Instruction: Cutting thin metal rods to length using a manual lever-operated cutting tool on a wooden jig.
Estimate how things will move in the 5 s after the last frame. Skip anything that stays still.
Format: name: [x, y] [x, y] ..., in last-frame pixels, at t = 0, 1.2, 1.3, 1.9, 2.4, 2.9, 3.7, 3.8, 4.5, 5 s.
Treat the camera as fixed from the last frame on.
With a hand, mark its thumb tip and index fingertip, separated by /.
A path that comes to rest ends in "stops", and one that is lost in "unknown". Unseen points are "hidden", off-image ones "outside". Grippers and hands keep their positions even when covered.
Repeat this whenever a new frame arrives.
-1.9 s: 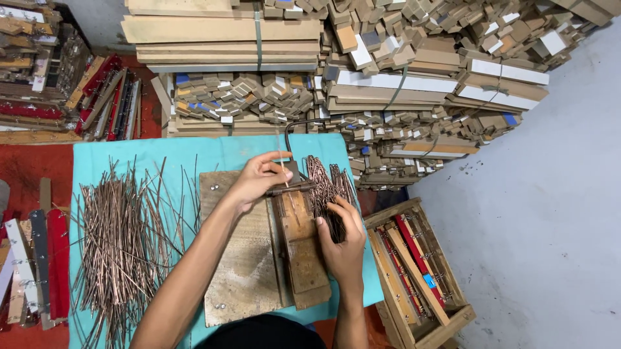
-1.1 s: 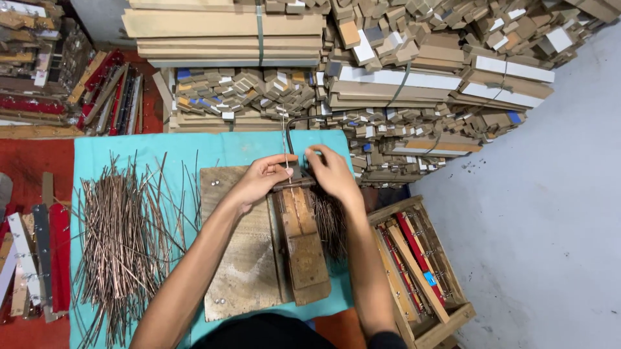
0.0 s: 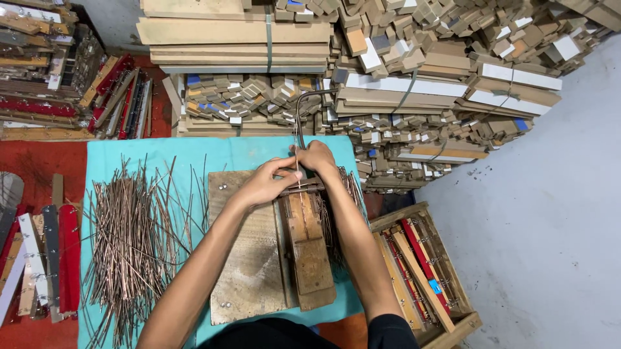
bent metal lever handle: [298, 114] [330, 114] [341, 132] [356, 274] [363, 262] [331, 120] [301, 104] [299, 110] [288, 138] [291, 138]
small bunch of thin copper rods: [298, 180] [296, 220] stops
left hand: [300, 176]/[298, 157] [283, 154]/[278, 134] [283, 154]/[278, 135] [283, 155]/[283, 146] [283, 154]/[284, 148] [284, 154]/[285, 150] [285, 154]/[287, 149] [285, 155]/[288, 150] [279, 160]/[274, 138] [286, 209]/[273, 165]
right hand: [292, 152]/[305, 160] [309, 123]/[320, 127] [318, 137]/[328, 136] [332, 237]/[342, 236] [340, 213]/[341, 212] [328, 141]/[315, 136] [307, 139]/[306, 153] [306, 142]/[305, 158] [293, 156]/[303, 177] [298, 155]/[305, 175]

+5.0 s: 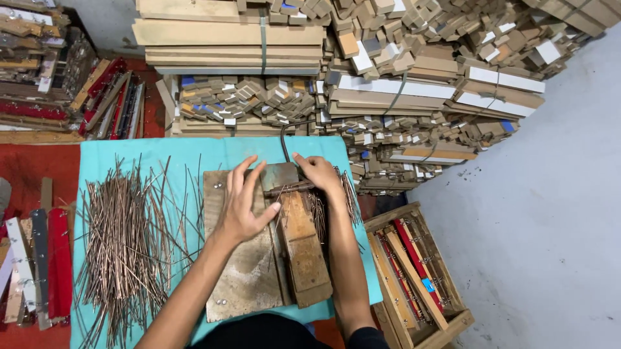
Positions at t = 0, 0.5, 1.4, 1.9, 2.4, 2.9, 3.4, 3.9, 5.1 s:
small bunch of thin copper rods: [284, 204] [291, 195] [280, 201] [285, 184] [299, 159] [368, 135] [373, 185] [344, 182] hidden
left hand: [279, 206]/[264, 163] [279, 286]/[278, 195] [281, 258]/[257, 178] [265, 232]/[245, 174] [251, 210]/[243, 173] [258, 208]/[247, 174] [260, 206]/[250, 176] [260, 205]/[249, 176] [169, 209]/[146, 177]
right hand: [289, 155]/[297, 175] [291, 177]/[284, 171] [289, 182]/[280, 169] [308, 165]/[307, 149] [305, 153]/[307, 134] [376, 144]/[376, 127] [374, 191]/[368, 175] [340, 173]/[342, 151] [338, 203]/[341, 191]

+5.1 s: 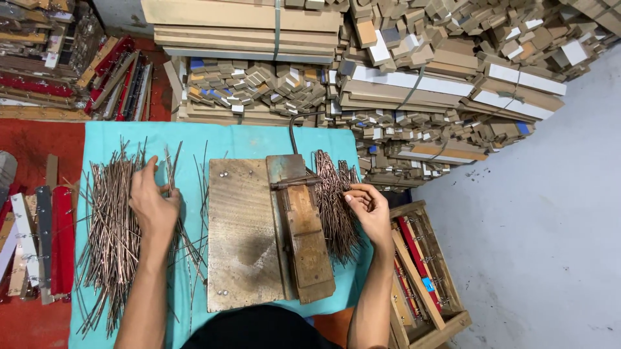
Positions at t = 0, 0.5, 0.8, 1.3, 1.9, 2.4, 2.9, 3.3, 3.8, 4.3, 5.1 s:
small bunch of thin copper rods: hidden hidden hidden [173, 201] [173, 199] [167, 187] [173, 145] [211, 163] [221, 158] [225, 154] [243, 119]
left hand: [174, 192]/[153, 158] [177, 189]/[151, 160] [177, 189]/[158, 166] [182, 203]/[170, 181] [177, 204]/[166, 177] [174, 197]/[174, 174] [178, 148]/[164, 124] [204, 159]/[190, 151] [225, 155]/[219, 143] [228, 160]/[231, 134] [257, 134]/[246, 100]
right hand: [347, 198]/[350, 185] [348, 201]/[351, 189] [342, 202]/[346, 189] [338, 204]/[341, 191] [337, 206]/[340, 193] [334, 205]/[336, 192] [319, 209]/[327, 190] [286, 219]/[292, 191] [286, 220]/[294, 192] [285, 220]/[294, 192] [286, 219]/[300, 184]

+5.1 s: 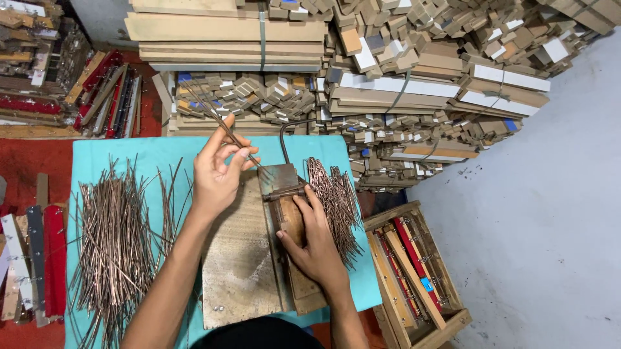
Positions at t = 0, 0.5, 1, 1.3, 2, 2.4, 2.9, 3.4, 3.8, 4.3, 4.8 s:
bent metal lever handle: [282, 139] [282, 139] [282, 139] [282, 139] [282, 139] [282, 139] [282, 139] [282, 139] [283, 137] [284, 134] [289, 115]
small bunch of thin copper rods: [231, 136] [252, 142] [267, 157] [265, 148] [285, 179] [288, 185] [285, 184] [283, 182] [286, 182] [291, 188] [304, 225]
left hand: [245, 150]/[233, 117] [264, 157]/[250, 133] [270, 157]/[258, 123] [274, 165]/[264, 134] [290, 186]/[284, 156] [292, 185]/[289, 164] [290, 189]/[290, 170] [289, 189]/[291, 173] [288, 188]/[290, 169] [289, 189]/[289, 171] [295, 180]/[290, 156]
right hand: [279, 233]/[291, 197] [282, 230]/[301, 190] [282, 230]/[301, 191] [283, 230]/[302, 191] [290, 226]/[301, 191] [319, 236]/[310, 189] [340, 221]/[327, 186] [315, 161]/[311, 164] [286, 149]/[296, 162] [277, 155]/[299, 164] [289, 155]/[299, 165]

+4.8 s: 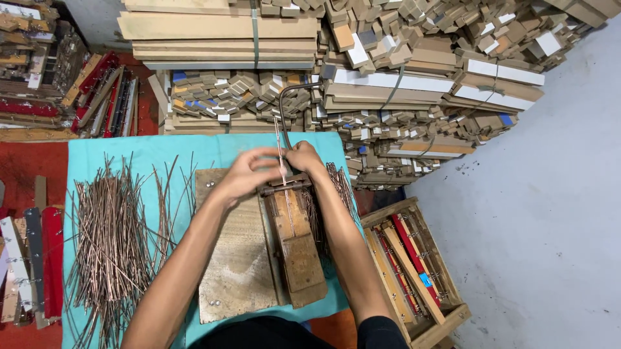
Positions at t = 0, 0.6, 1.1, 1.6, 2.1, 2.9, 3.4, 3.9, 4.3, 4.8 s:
bent metal lever handle: [282, 111] [293, 109] [322, 114] [352, 260] [360, 248] [311, 93] [284, 126] [283, 135] stops
left hand: [288, 174]/[283, 152] [282, 159]/[280, 160] [281, 158]/[280, 165] [281, 159]/[282, 161] [279, 160]/[276, 157] [278, 160]/[277, 156] [275, 160]/[277, 155] [272, 162]/[276, 157] [271, 155]/[275, 150] [263, 150]/[266, 140]
right hand: [283, 152]/[294, 161] [289, 154]/[295, 155] [301, 126]/[313, 129] [317, 216]/[330, 214] [337, 200]/[331, 199] [312, 141]/[299, 152] [298, 152]/[296, 164] [314, 167]/[312, 155] [312, 234]/[316, 202] [294, 190]/[296, 166]

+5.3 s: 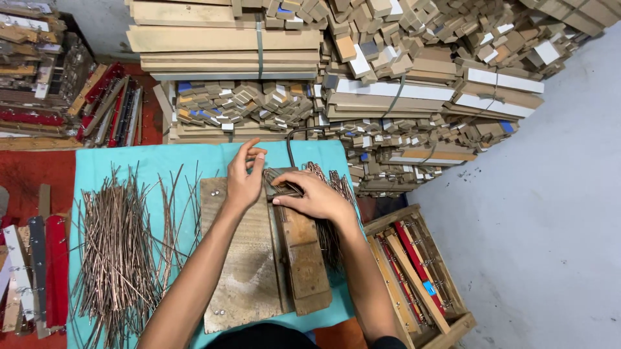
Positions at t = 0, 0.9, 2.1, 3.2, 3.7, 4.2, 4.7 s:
small bunch of thin copper rods: [282, 185] [300, 169] hidden hidden hidden hidden hidden
left hand: [261, 157]/[259, 140] [254, 153]/[252, 139] [255, 159]/[254, 144] [164, 209]/[147, 178] [172, 205]/[158, 189] [179, 215]/[175, 197] [177, 201]/[183, 192]
right hand: [270, 199]/[269, 181] [296, 147]/[291, 141] [344, 213]/[344, 206] [271, 246]/[284, 216] stops

